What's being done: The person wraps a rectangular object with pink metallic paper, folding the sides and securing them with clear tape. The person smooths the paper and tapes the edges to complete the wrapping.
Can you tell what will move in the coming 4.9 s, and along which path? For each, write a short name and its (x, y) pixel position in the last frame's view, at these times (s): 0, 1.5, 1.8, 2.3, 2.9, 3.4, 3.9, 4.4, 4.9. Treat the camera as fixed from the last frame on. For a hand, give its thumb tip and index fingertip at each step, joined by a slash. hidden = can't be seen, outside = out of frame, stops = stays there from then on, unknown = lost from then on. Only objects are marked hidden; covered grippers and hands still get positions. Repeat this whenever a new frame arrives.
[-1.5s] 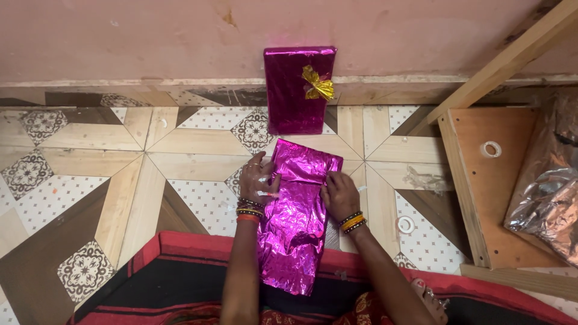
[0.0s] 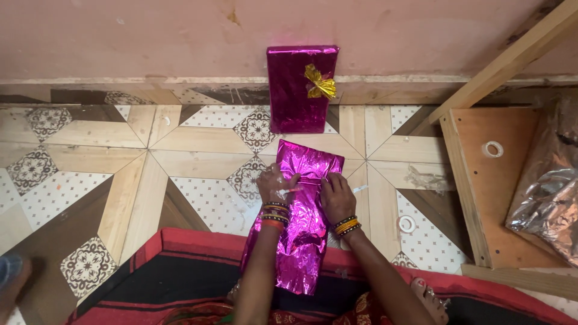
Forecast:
crumpled clear plastic scrap: (425, 179) (425, 179) (425, 179) (425, 179) (407, 176) (353, 176) (347, 177) (336, 182) (332, 184)
left hand: (300, 173)/(275, 168) (317, 188)/(297, 173) (320, 195)/(300, 173) (319, 190)/(299, 171) (318, 188)/(299, 171) (315, 185)/(299, 171) stops
right hand: (322, 189)/(323, 179) (327, 195)/(326, 184) (326, 196)/(326, 185) (362, 184)/(363, 175) (401, 180)/(404, 175) (374, 163)/(372, 157) (358, 177)/(358, 160) (346, 179)/(343, 182) (342, 184)/(340, 172)

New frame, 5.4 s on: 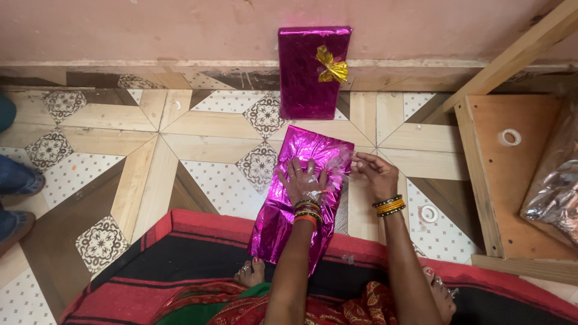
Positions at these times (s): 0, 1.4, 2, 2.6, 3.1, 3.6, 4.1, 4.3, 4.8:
crumpled clear plastic scrap: (340, 163) (382, 143) (394, 142) stops
piece of clear tape: hidden hidden hidden (310, 178) (335, 165) (334, 168) (342, 171) (342, 173) (341, 175)
left hand: (325, 170)/(308, 157) (325, 171)/(308, 157) (328, 187)/(308, 159) (327, 195)/(309, 158) (323, 170)/(306, 158) stops
right hand: (360, 163)/(359, 154) (388, 150)/(388, 146) (326, 180)/(324, 175) (310, 178)/(312, 179) (337, 162)/(337, 161) (334, 165)/(335, 162) (342, 167)/(344, 165) (343, 170)/(344, 168) (342, 172)/(343, 170)

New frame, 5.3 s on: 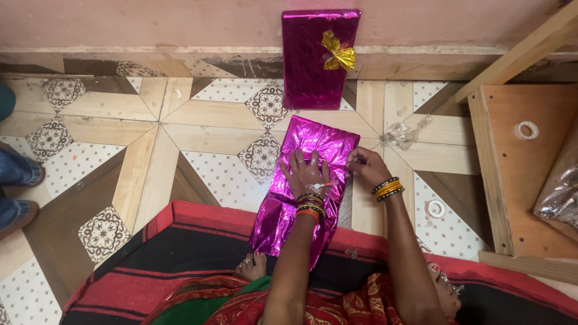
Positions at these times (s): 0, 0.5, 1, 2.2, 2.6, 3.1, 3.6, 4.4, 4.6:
piece of clear tape: hidden hidden hidden hidden hidden (319, 181) (312, 168) (335, 163) (332, 164)
left hand: (325, 162)/(312, 150) (325, 162)/(311, 149) (325, 162)/(311, 149) (322, 160)/(309, 149) (324, 164)/(310, 150) (325, 187)/(314, 153) (332, 185)/(310, 152) (321, 164)/(310, 153) (321, 164)/(311, 153)
right hand: (349, 165)/(349, 163) (344, 164)/(345, 161) (345, 166)/(357, 159) (346, 176)/(349, 157) (325, 175)/(327, 172) (323, 180)/(322, 179) (323, 168)/(323, 167) (340, 162)/(338, 160) (336, 162)/(334, 160)

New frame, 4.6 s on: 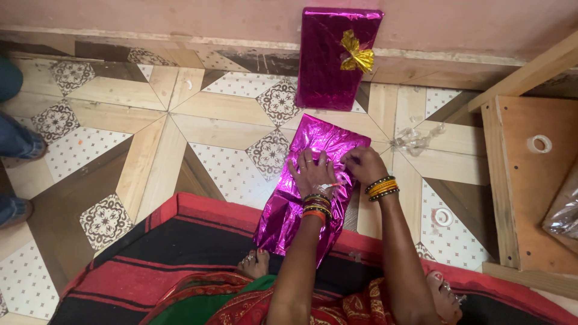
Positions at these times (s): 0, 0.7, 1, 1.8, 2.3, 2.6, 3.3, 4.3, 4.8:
piece of clear tape: hidden hidden hidden hidden hidden (307, 168) (333, 157) (323, 165) hidden
left hand: (331, 162)/(320, 150) (330, 161)/(320, 150) (329, 161)/(320, 150) (313, 169)/(314, 156) (313, 172)/(315, 156) (313, 175)/(312, 164) (312, 173)/(313, 155) (312, 173)/(313, 154) (313, 182)/(312, 153)
right hand: (346, 161)/(345, 159) (344, 162)/(348, 152) (344, 163)/(344, 157) (342, 167)/(343, 162) (320, 169)/(317, 163) (309, 168)/(311, 162) (335, 155)/(336, 153) (322, 163)/(325, 160) (303, 195)/(312, 187)

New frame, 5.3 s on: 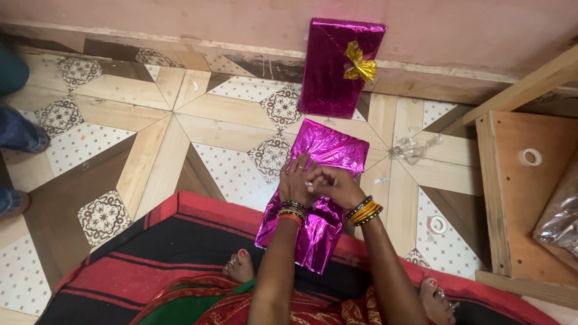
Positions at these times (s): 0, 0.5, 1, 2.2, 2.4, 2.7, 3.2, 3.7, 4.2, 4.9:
piece of clear tape: (309, 184) (326, 172) (316, 169) hidden hidden hidden hidden hidden hidden hidden
piece of clear tape: hidden hidden hidden hidden hidden hidden (309, 170) (303, 154) stops
left hand: (318, 192)/(314, 162) (312, 176)/(314, 160) (312, 174)/(312, 159) (309, 165)/(306, 153) (308, 164)/(306, 153) (308, 163)/(306, 153) (304, 167)/(305, 152) (304, 168)/(300, 152) (296, 161)/(289, 150) (296, 159)/(291, 151)
right hand: (312, 189)/(310, 182) (325, 175)/(327, 167) (319, 172)/(320, 162) (315, 175)/(317, 164) (321, 173)/(321, 167) (310, 183)/(311, 185) (316, 170)/(314, 168) (309, 150)/(307, 148) (304, 156)/(303, 153) (304, 154)/(308, 152)

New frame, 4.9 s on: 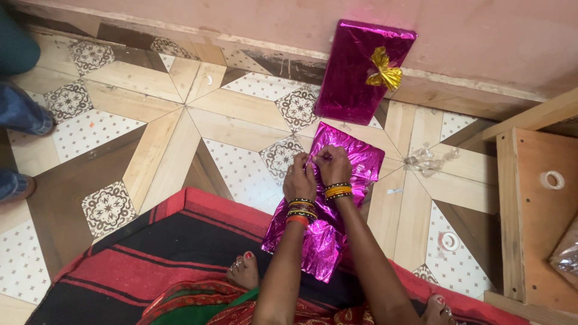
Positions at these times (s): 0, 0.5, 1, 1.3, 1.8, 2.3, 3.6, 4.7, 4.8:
pink foil-wrapped package: (323, 200) (323, 200) (325, 200) (331, 199) (325, 200) (328, 200) (319, 186) (347, 124) (355, 122)
left hand: (309, 163)/(304, 155) (309, 163)/(304, 156) (309, 163)/(301, 152) (291, 161)/(287, 155) (313, 176)/(287, 177) (314, 193)/(300, 184) (288, 150)/(269, 141) (333, 142)/(295, 123) (339, 142)/(303, 117)
right hand: (316, 158)/(320, 157) (314, 159)/(316, 152) (317, 160)/(319, 151) (378, 143)/(380, 140) (388, 152)/(397, 143) (373, 156)/(382, 149) (395, 173)/(403, 179) (388, 133)/(391, 122) (397, 135)/(402, 123)

